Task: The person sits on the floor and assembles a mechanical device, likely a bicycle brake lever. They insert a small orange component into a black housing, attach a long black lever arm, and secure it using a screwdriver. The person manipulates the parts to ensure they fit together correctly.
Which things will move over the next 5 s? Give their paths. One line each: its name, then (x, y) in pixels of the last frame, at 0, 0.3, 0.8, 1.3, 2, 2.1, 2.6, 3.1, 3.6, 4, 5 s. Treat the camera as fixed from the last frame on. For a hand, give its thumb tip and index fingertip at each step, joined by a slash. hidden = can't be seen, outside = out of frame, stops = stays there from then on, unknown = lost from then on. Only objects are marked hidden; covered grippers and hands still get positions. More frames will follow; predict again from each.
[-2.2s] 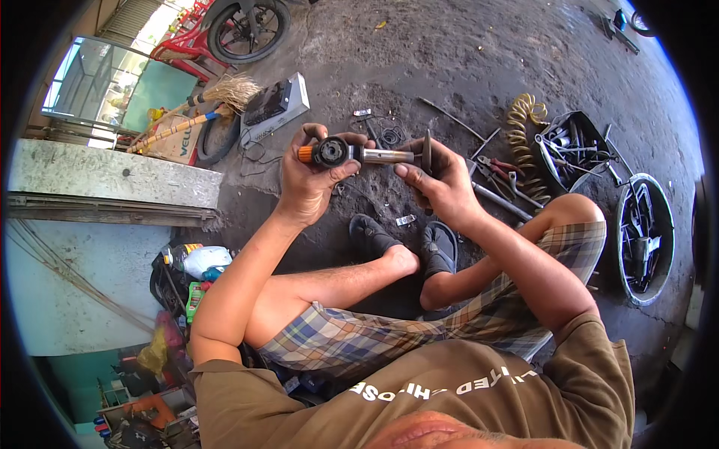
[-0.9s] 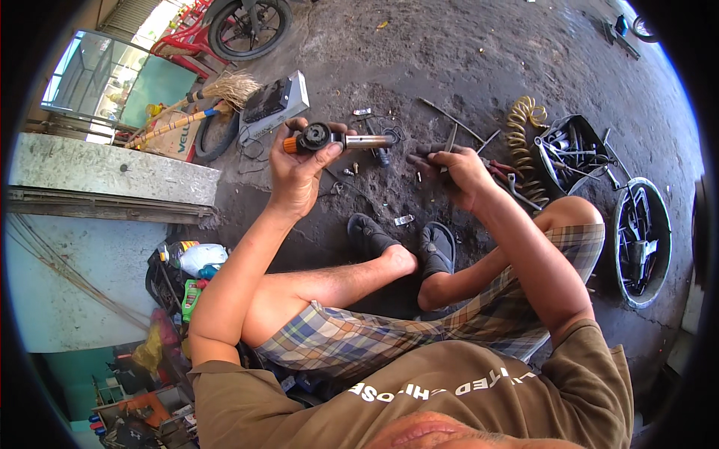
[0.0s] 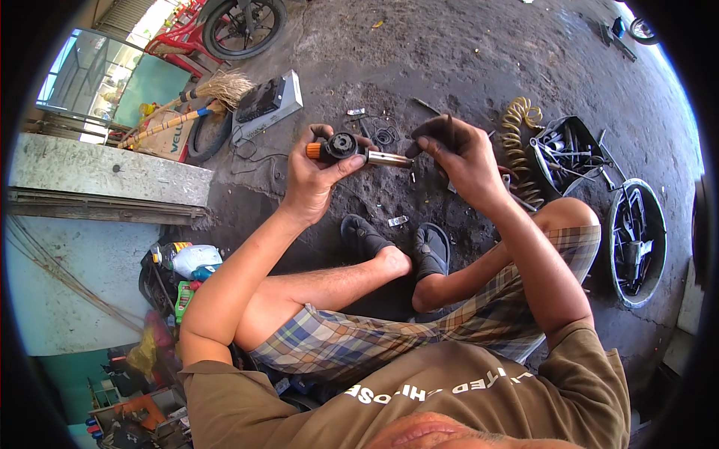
gas torch head with orange knob: (354, 152) (356, 152) (358, 155) (364, 156) stops
small knife with dark handle: (428, 130) (423, 136) (432, 138) (423, 163) (420, 171) (420, 171) (421, 171) (419, 179) stops
left hand: (359, 159)/(337, 136) (361, 160)/(339, 137) (363, 161)/(344, 137) (370, 163)/(349, 138) (374, 171)/(353, 143) stops
right hand: (422, 143)/(419, 136) (419, 149)/(410, 139) (415, 154)/(413, 143) (410, 170)/(405, 153) (411, 178)/(409, 162) (412, 177)/(412, 162) (414, 179)/(409, 163) stops

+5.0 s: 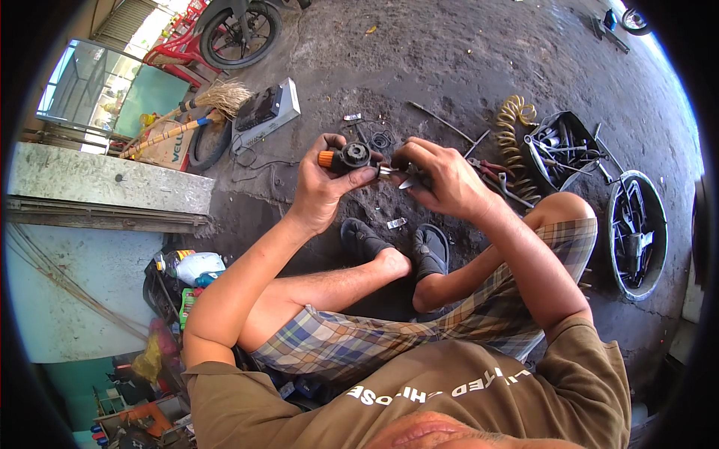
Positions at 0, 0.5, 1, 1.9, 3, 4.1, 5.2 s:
gas torch head with orange knob: (359, 161) (360, 162) (360, 162) (328, 157) (324, 164) (334, 162) (343, 169)
small knife with dark handle: (412, 181) (409, 185) (409, 186) (424, 180) (374, 192) (370, 202) (367, 214)
left hand: (370, 171)/(349, 146) (370, 174)/(350, 146) (374, 175)/(353, 149) (324, 148)/(335, 137) (310, 130)/(331, 149) (333, 136)/(344, 141) (342, 149)/(349, 155)
right hand: (408, 183)/(403, 163) (407, 186)/(403, 167) (409, 188)/(403, 170) (418, 151)/(408, 173) (380, 201)/(370, 184) (373, 203)/(373, 200) (372, 220)/(367, 214)

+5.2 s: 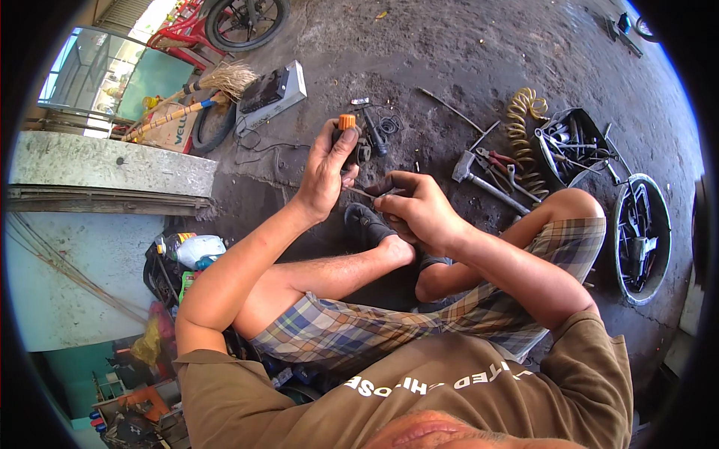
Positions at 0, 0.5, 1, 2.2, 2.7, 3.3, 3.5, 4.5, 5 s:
gas torch head with orange knob: (351, 152) (352, 159) (344, 143) (363, 172) (366, 173) (367, 178) (366, 177) (362, 176) (356, 178)
small knife with dark handle: (373, 199) (371, 203) (390, 179) (411, 163) (415, 159) hidden hidden (408, 164) (389, 192)
left hand: (350, 130)/(357, 138) (353, 138)/(359, 143) (342, 122)/(351, 128) (375, 193)/(363, 165) (377, 192)/(376, 173) (372, 178)/(377, 182) (373, 182)/(377, 182) (367, 196)/(369, 181) (361, 198)/(368, 173)
right hand: (378, 205)/(373, 199) (378, 208)/(373, 204) (394, 177)/(391, 177) (391, 174)/(390, 157) (391, 162)/(400, 163) (391, 156)/(399, 165) (391, 154)/(397, 167) (384, 175)/(386, 158) (385, 182)/(387, 166)

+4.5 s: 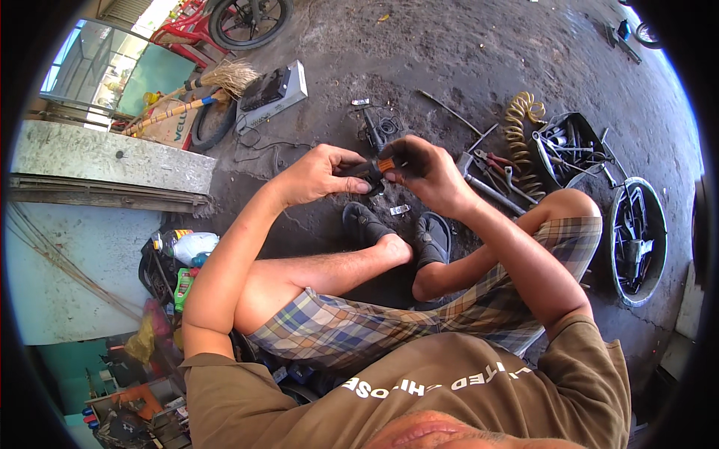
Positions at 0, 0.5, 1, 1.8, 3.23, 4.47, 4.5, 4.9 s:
gas torch head with orange knob: (363, 172) (357, 174) (360, 163) (360, 162) (366, 168) (380, 154) stops
small knife with dark handle: (409, 161) (390, 188) (409, 179) (407, 166) hidden (434, 152) stops
left hand: (367, 191)/(369, 177) (362, 194)/(368, 169) (356, 179)/(363, 151) (358, 173)/(362, 149) (363, 182)/(370, 151) (385, 178)/(387, 146) (385, 178)/(387, 146) (394, 170)/(389, 150)
right hand: (386, 171)/(387, 155) (386, 178)/(387, 163) (387, 176)/(391, 160) (387, 177)/(397, 157) (382, 177)/(389, 161) (405, 158)/(384, 168) stops

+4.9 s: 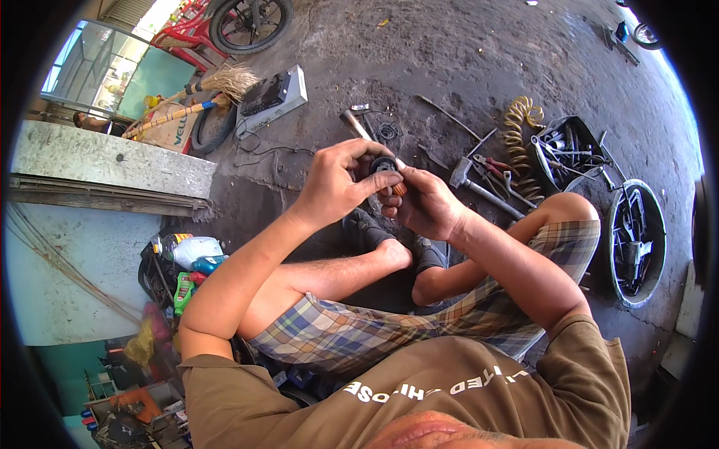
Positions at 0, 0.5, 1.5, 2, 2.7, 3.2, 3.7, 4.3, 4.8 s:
gas torch head with orange knob: (380, 161) (384, 160) (384, 153) (380, 158) (375, 163) (373, 162) (372, 160) (374, 157) (381, 136)
left hand: (394, 176)/(389, 156) (390, 162)/(388, 155) (373, 163)/(367, 138) (348, 131)/(352, 130) (351, 133)/(358, 132) (350, 133)/(358, 131) (347, 134)/(355, 132) (346, 131)/(354, 127) (346, 143)/(348, 133)
right hand: (402, 163)/(387, 173) (403, 160)/(386, 171) (404, 158)/(389, 170) (403, 159)/(376, 171) (400, 157)/(382, 175) (399, 158)/(385, 176) (401, 154)/(386, 172) (401, 154)/(385, 168) (404, 149)/(408, 127)

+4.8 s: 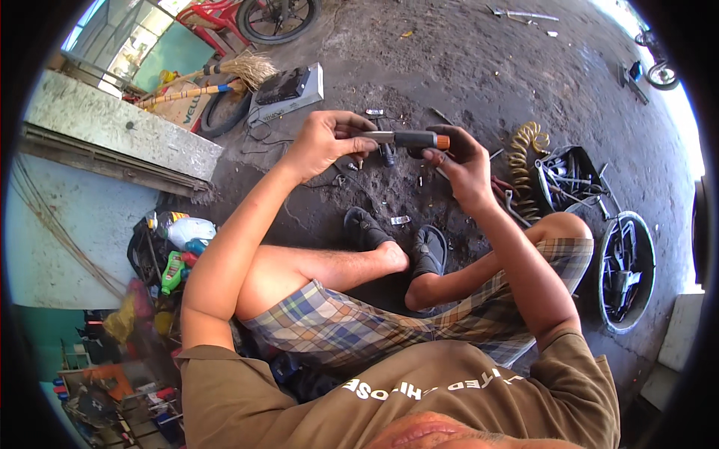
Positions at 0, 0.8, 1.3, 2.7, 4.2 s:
gas torch head with orange knob: (404, 138) (346, 116) (333, 149) (310, 203) (286, 215)
left hand: (371, 139)/(373, 130) (355, 98)/(346, 105) (324, 158)/(327, 173) (316, 206)/(325, 208) (284, 228)/(277, 224)
right hand: (424, 154)/(429, 134) (366, 130)/(379, 116) (353, 150)/(358, 149) (368, 175)/(359, 166) (376, 153)/(376, 147)

